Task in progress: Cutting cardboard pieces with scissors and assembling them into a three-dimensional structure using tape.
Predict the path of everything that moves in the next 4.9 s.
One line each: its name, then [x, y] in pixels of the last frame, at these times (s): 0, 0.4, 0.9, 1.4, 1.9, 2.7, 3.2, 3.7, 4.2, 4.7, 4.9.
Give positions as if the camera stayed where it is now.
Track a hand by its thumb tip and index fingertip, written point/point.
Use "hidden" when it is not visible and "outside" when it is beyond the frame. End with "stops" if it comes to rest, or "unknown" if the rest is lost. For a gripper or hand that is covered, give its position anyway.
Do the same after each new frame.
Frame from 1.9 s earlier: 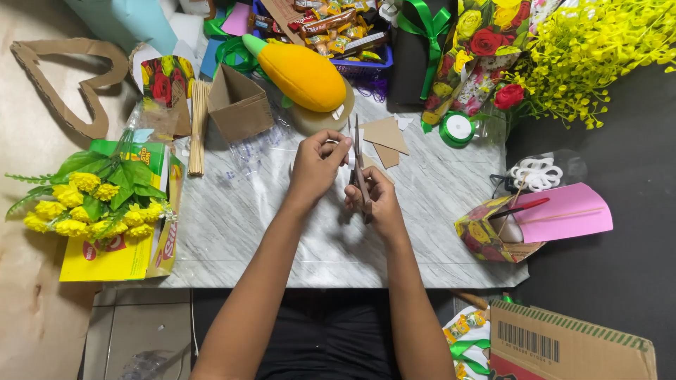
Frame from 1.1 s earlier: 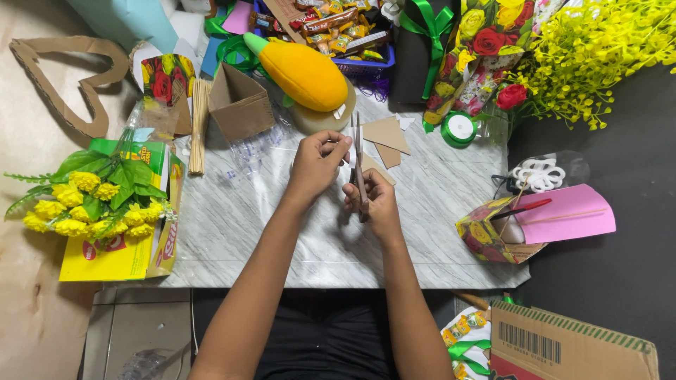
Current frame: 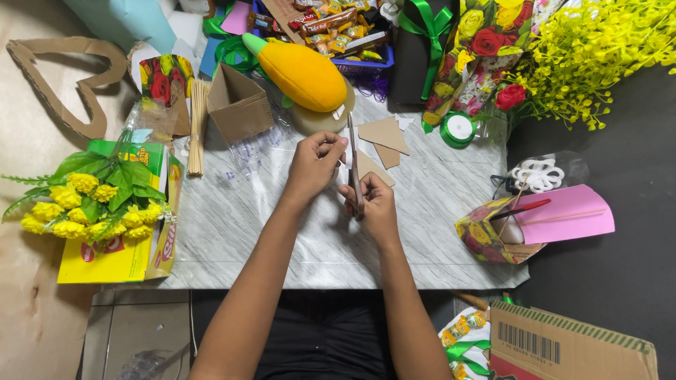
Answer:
brown-handled scissors: [355, 174] [353, 172] [357, 172] [356, 173] [349, 176] [373, 173] [371, 174] [429, 167] stops
white tape strip: [349, 154] [345, 151] [338, 145] [325, 131] [323, 129] [354, 150] [348, 150] [350, 161] [349, 162] [353, 172] [359, 175]
white tape strip: hidden hidden hidden hidden hidden [334, 123] [330, 121] [331, 134] [330, 135] [336, 139] [338, 137]
left hand: [347, 142]/[349, 147] [342, 143]/[347, 149] [334, 137]/[339, 141] [336, 153]/[331, 128] [337, 157]/[324, 131] [351, 155]/[335, 128] [350, 160]/[332, 128] [353, 169]/[327, 134] [352, 170]/[327, 139] [355, 175]/[331, 143] [359, 181]/[335, 145]
right hand: [336, 186]/[357, 196] [337, 187]/[359, 196] [363, 185]/[355, 194] [383, 191]/[353, 195] [381, 193]/[346, 198] [407, 194]/[366, 189] [407, 197]/[364, 187] [416, 185]/[440, 184] [429, 191]/[443, 187] [353, 172]/[353, 166] [367, 168]/[364, 170]

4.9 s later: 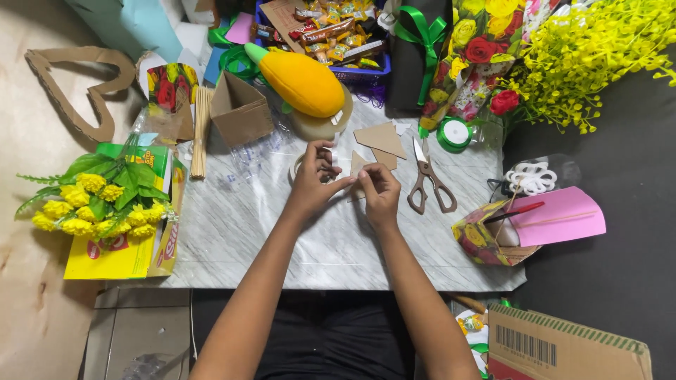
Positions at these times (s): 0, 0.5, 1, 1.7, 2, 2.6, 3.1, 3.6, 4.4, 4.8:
white tape strip: [355, 177] [354, 177] [360, 174] hidden hidden hidden [357, 158] [359, 163] [372, 147] [397, 149]
white tape strip: [335, 140] [336, 142] [334, 133] [315, 139] [316, 137] [317, 136] [327, 134] [336, 129] [317, 130] [318, 129]
left hand: [355, 183]/[331, 148] [356, 182]/[332, 148] [338, 161]/[328, 142] [329, 157]/[307, 134] [335, 164]/[309, 133] [332, 165]/[310, 133] [340, 163]/[319, 131] [345, 161]/[330, 125] [334, 166]/[310, 129] [340, 165]/[312, 126]
right hand: [363, 171]/[361, 173] [359, 172]/[357, 172] [365, 171]/[364, 171] [351, 178]/[360, 170] [345, 185]/[380, 169] [347, 186]/[374, 165] [357, 171]/[359, 161] [363, 172]/[364, 174] [343, 192]/[380, 162] [364, 180]/[397, 161]

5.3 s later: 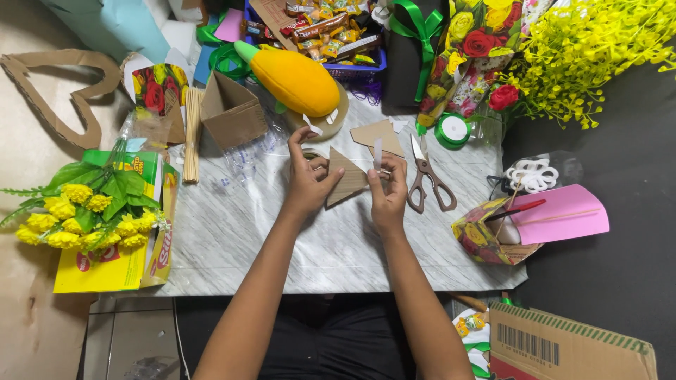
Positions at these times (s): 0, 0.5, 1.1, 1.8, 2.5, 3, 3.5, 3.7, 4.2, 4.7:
white tape strip: [377, 154] [355, 163] [349, 165] [346, 166] stops
right hand: [371, 168]/[376, 163] [362, 170]/[360, 177] [359, 170]/[357, 180] [358, 170]/[355, 179] [356, 170]/[354, 179] [355, 171]/[353, 180] [354, 171]/[351, 179] [353, 170]/[350, 179] [352, 172]/[350, 180] [348, 173]/[348, 180]

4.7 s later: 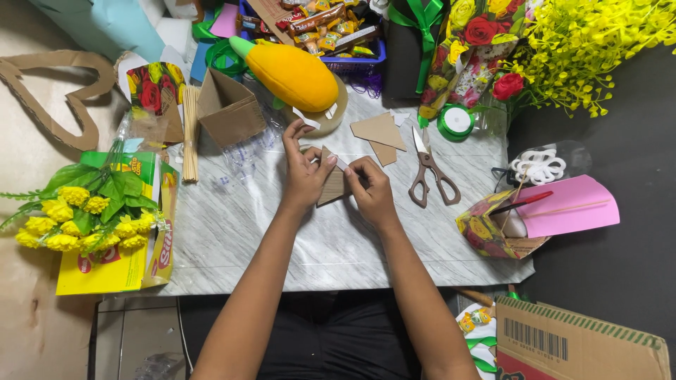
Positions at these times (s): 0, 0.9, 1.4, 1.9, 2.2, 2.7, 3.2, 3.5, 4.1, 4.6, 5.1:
white tape strip: [340, 163] [337, 163] [335, 163] [334, 163] [334, 163] [338, 165] [334, 163] [333, 162] [339, 165] [345, 179] [343, 183]
white tape strip: [309, 122] [304, 123] [302, 122] [298, 122] [298, 123] [292, 123] [293, 122] [295, 121] [294, 121] [307, 120] [316, 120]
left hand: [333, 158]/[298, 121] [330, 156]/[293, 123] [329, 155]/[290, 123] [327, 154]/[286, 122] [326, 155]/[285, 123] [324, 153]/[279, 123] [323, 154]/[282, 124] [311, 150]/[285, 124] [330, 158]/[284, 123] [336, 166]/[298, 122] [338, 171]/[307, 124]
right hand: [346, 168]/[347, 176] [342, 166]/[344, 175] [340, 166]/[342, 174] [335, 168]/[339, 174] [333, 168]/[339, 173] [345, 175]/[366, 163] [337, 168]/[336, 167] [340, 168]/[337, 167] [344, 170]/[340, 168] [344, 135]/[340, 128] [324, 125]/[324, 126]

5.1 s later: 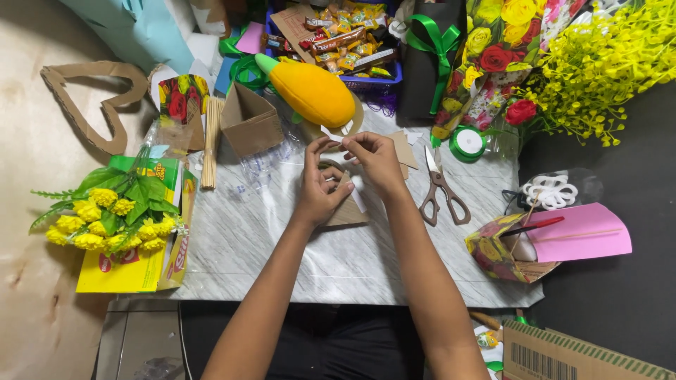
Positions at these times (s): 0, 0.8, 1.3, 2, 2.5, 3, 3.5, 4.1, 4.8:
tapered cardboard piece: [346, 206] [349, 188] [362, 177] [349, 168] [349, 168] [349, 169] [346, 169] [345, 164] [343, 161]
white tape strip: [357, 197] [354, 175] [364, 158] [341, 157] [340, 155] [343, 158] [336, 155] stops
white tape strip: [334, 136] [385, 142] [401, 142] [391, 156] [392, 173] [367, 171] [356, 164] [361, 162] [378, 163]
left hand: [352, 186]/[325, 139] [339, 167]/[320, 139] [343, 171]/[324, 142] [350, 176]/[327, 136] [346, 175]/[352, 169] [361, 185]/[356, 175] [349, 175]/[347, 179] [352, 177]/[353, 170] [345, 173]/[351, 166]
right hand: [342, 141]/[341, 142] [390, 163]/[400, 153] [376, 172]/[409, 154] [402, 166]/[403, 165] [386, 174]/[401, 169] [363, 179]/[375, 134] [386, 152]/[399, 132] [358, 162]/[355, 167] [371, 174]/[376, 166]

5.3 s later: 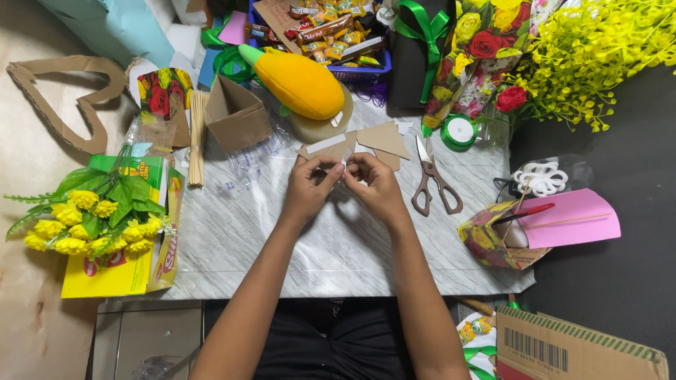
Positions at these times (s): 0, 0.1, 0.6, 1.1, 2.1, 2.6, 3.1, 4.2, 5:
white tape strip: [345, 160] [343, 162] [342, 168] [348, 161] [349, 158] [369, 152] [349, 166] [342, 172] [343, 172]
right hand: [338, 176]/[343, 161] [339, 176]/[342, 162] [337, 173]/[343, 161] [352, 164]/[358, 150] [353, 152]/[351, 155] [389, 134]/[385, 137] [352, 163]/[360, 151] [343, 163]/[349, 150] [344, 162]/[351, 150]

